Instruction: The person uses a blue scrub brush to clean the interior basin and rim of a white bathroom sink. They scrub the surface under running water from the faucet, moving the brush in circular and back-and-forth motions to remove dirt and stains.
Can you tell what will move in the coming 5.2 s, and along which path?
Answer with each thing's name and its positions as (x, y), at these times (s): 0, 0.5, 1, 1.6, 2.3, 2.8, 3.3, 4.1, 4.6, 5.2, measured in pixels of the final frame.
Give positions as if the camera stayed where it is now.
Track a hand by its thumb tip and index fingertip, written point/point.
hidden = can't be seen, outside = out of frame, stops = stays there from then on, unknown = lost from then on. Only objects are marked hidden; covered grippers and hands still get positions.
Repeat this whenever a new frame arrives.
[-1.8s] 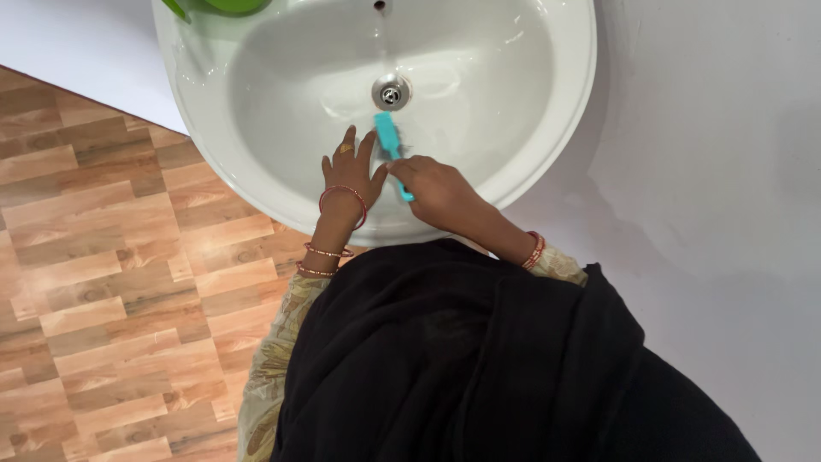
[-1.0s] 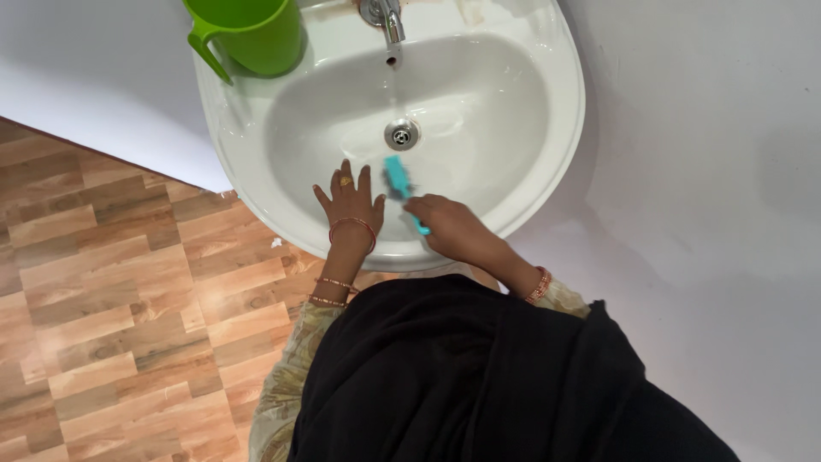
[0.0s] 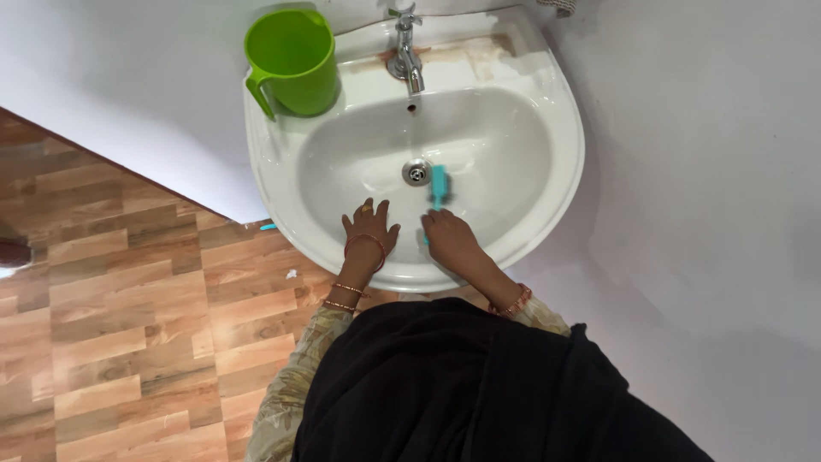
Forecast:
turquoise scrub brush: (436, 205) (458, 210) (448, 225) (442, 203) (426, 208) (454, 202) (453, 211) (448, 209) (437, 217) (447, 192)
left hand: (396, 228)/(384, 202) (399, 222)/(388, 205) (400, 228)/(388, 209) (402, 233)/(388, 206) (420, 235)/(404, 209) (417, 235)/(402, 212) (422, 235)/(403, 200) stops
right hand: (434, 234)/(425, 219) (461, 242)/(454, 235) (464, 250)/(447, 239) (457, 236)/(443, 226) (448, 234)/(430, 222) (458, 233)/(449, 228) (462, 240)/(451, 229) (458, 237)/(445, 227) (460, 244)/(439, 229) (454, 223)/(436, 204)

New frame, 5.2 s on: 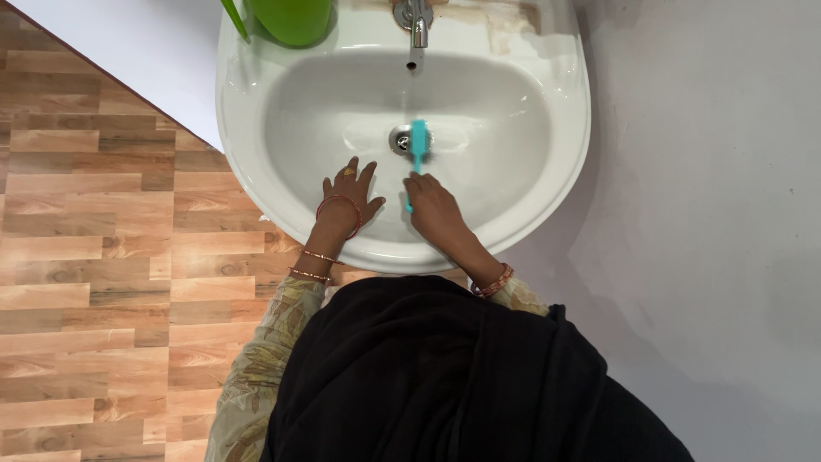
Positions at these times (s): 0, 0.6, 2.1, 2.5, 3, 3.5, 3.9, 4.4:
turquoise scrub brush: (417, 166) (376, 172) (365, 168) (344, 181) (254, 138) (265, 170) (251, 158) (248, 176)
left hand: (381, 201)/(371, 162) (347, 169)/(333, 134) (303, 150)/(301, 125) (287, 141)/(284, 115) (208, 140)/(211, 120) (203, 148)/(222, 124) (205, 146)/(225, 123) (201, 146)/(233, 125)
right hand: (417, 200)/(403, 175) (393, 206)/(380, 180) (374, 206)/(362, 175) (361, 215)/(344, 187) (307, 194)/(266, 169) (309, 228)/(275, 200) (285, 210)/(254, 184) (282, 234)/(256, 212)

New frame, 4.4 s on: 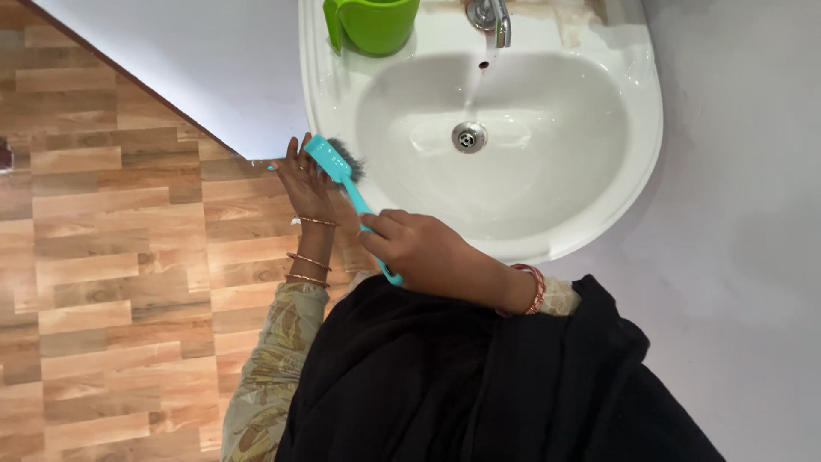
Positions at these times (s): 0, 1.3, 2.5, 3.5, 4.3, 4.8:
turquoise scrub brush: (357, 200) (384, 226) (401, 213) (402, 221) (437, 233) (441, 229)
left hand: (271, 164)/(295, 137) (297, 206)/(315, 169) (308, 205)/(320, 168) (294, 210)/(303, 173) (320, 200)/(315, 174) (317, 199)/(316, 171)
right hand: (394, 257)/(370, 238) (440, 263)/(409, 247) (456, 243)/(429, 229) (460, 251)/(430, 242) (500, 252)/(466, 251) (499, 253)/(471, 248)

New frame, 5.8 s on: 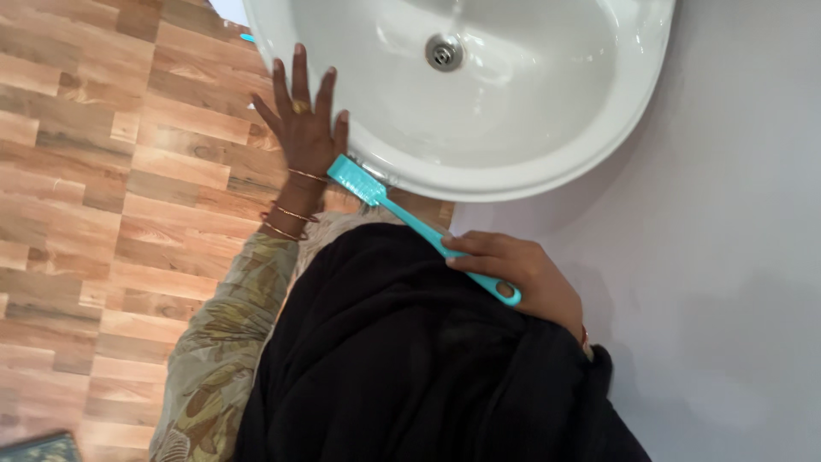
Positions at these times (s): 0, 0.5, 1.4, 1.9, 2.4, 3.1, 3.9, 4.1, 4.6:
turquoise scrub brush: (421, 227) (449, 247) (477, 253) (467, 228) (468, 243) (467, 229) (478, 217) (463, 218) (482, 212)
left hand: (345, 106)/(333, 71) (372, 121)/(359, 123) (398, 142)/(393, 139) (406, 114)/(397, 116) (425, 132)/(417, 117) (434, 179)/(428, 145) (443, 178)/(458, 126) (455, 172)/(476, 119) (456, 170)/(477, 120)
right hand: (475, 295)/(454, 264) (496, 345)/(478, 284) (478, 317)/(475, 295) (471, 292)/(462, 275) (466, 302)/(461, 291) (444, 290)/(447, 268) (453, 261)/(458, 249) (440, 277)/(444, 259) (459, 263)/(462, 244)

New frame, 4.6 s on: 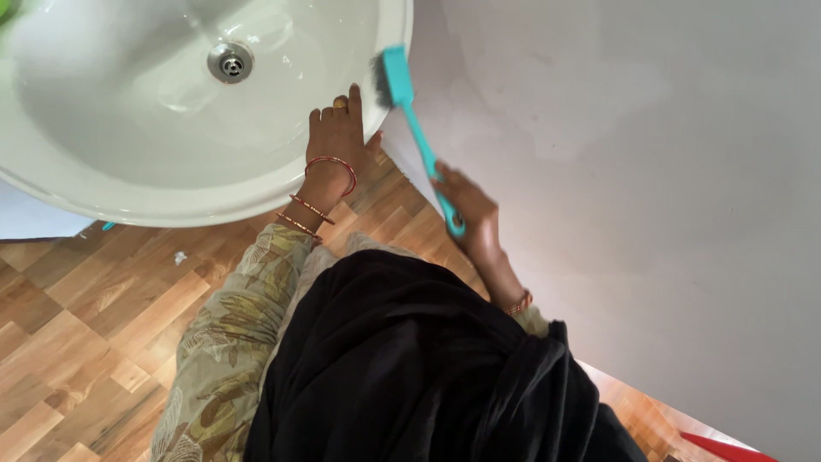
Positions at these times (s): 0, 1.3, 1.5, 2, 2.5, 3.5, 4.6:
turquoise scrub brush: (421, 141) (418, 86) (419, 78) (418, 103) (412, 109) (451, 6) outside
left hand: (377, 136)/(349, 85) (390, 114)/(363, 61) (392, 115)/(365, 60) (397, 109)/(367, 49) (400, 117)/(374, 58) (426, 89)/(399, 29) (431, 57)/outside
right hand: (449, 194)/(433, 178) (439, 151)/(421, 120) (437, 142)/(422, 110) (439, 168)/(421, 135) (427, 178)/(411, 142) (475, 84)/(454, 43) (473, 58)/(446, 20)

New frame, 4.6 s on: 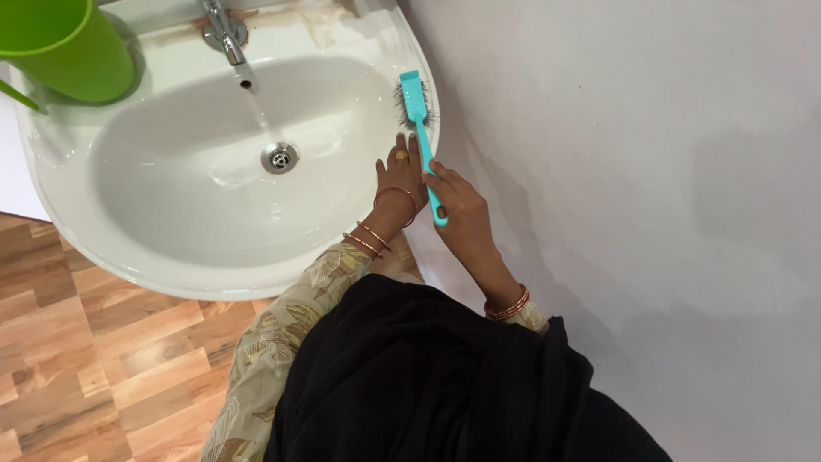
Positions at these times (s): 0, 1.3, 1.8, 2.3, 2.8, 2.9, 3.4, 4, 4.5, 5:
turquoise scrub brush: (425, 148) (433, 142) (393, 210) (319, 238) (273, 248) (286, 230) (283, 232) (252, 231) (263, 221) (273, 218)
left hand: (423, 181)/(411, 133) (434, 183)/(414, 135) (353, 236)/(333, 243) (310, 256)/(307, 263) (272, 257)/(262, 247) (271, 257)/(264, 247) (277, 263)/(268, 231) (264, 243)/(258, 232) (276, 237)/(267, 226) (291, 231)/(278, 219)
right hand: (446, 203)/(426, 172) (452, 187)/(436, 160) (421, 239)/(399, 212) (347, 255)/(328, 243) (307, 264)/(282, 249) (310, 259)/(291, 242) (296, 265)/(283, 240) (234, 146)/(244, 112) (224, 7)/(238, 5) (263, 74)/(264, 45)

